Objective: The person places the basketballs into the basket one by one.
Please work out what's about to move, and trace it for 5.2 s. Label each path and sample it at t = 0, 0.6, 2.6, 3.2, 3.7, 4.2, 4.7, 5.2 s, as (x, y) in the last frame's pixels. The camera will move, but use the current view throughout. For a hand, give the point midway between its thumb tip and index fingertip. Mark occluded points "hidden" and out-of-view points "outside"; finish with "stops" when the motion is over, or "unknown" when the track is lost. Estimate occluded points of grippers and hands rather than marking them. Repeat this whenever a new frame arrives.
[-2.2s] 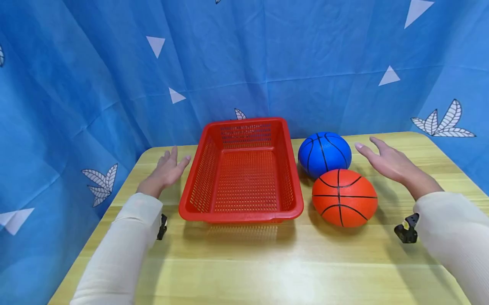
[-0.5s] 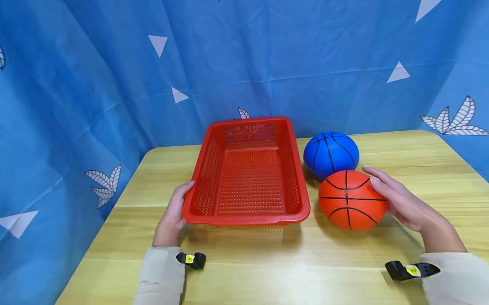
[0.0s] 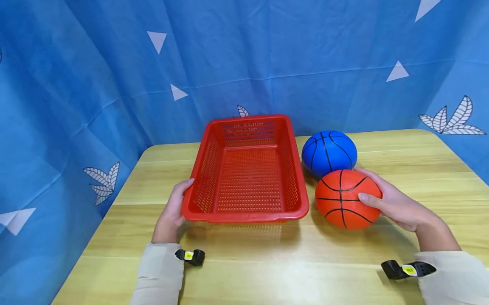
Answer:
orange basketball: (348, 199) (348, 199) (349, 183) (305, 170) (280, 173) (265, 180) (260, 186) (260, 186)
right hand: (354, 180) (354, 181) (363, 168) (317, 151) (284, 160) (258, 177) (253, 184) (253, 186)

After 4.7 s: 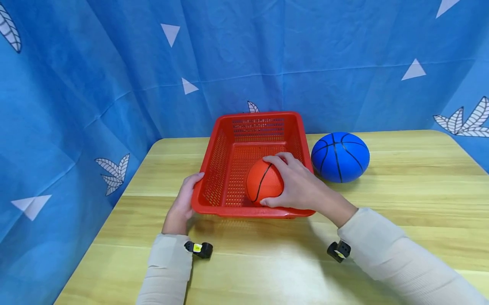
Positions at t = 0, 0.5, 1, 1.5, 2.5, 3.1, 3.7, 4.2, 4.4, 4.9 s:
blue basketball: (340, 158) (340, 158) (340, 158) (340, 158) hidden hidden (340, 142) (331, 124) (317, 122) (292, 122)
right hand: (263, 180) (263, 182) (266, 173) (316, 137) unknown

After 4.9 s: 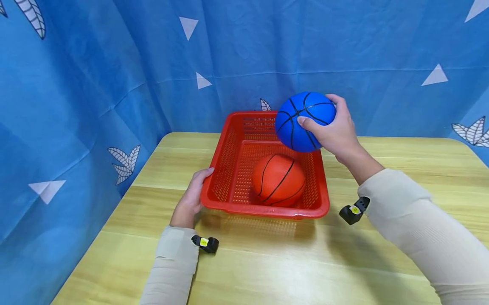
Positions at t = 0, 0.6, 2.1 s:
blue basketball: (306, 122) (291, 127) (279, 141)
right hand: (316, 106) (294, 115) (275, 136)

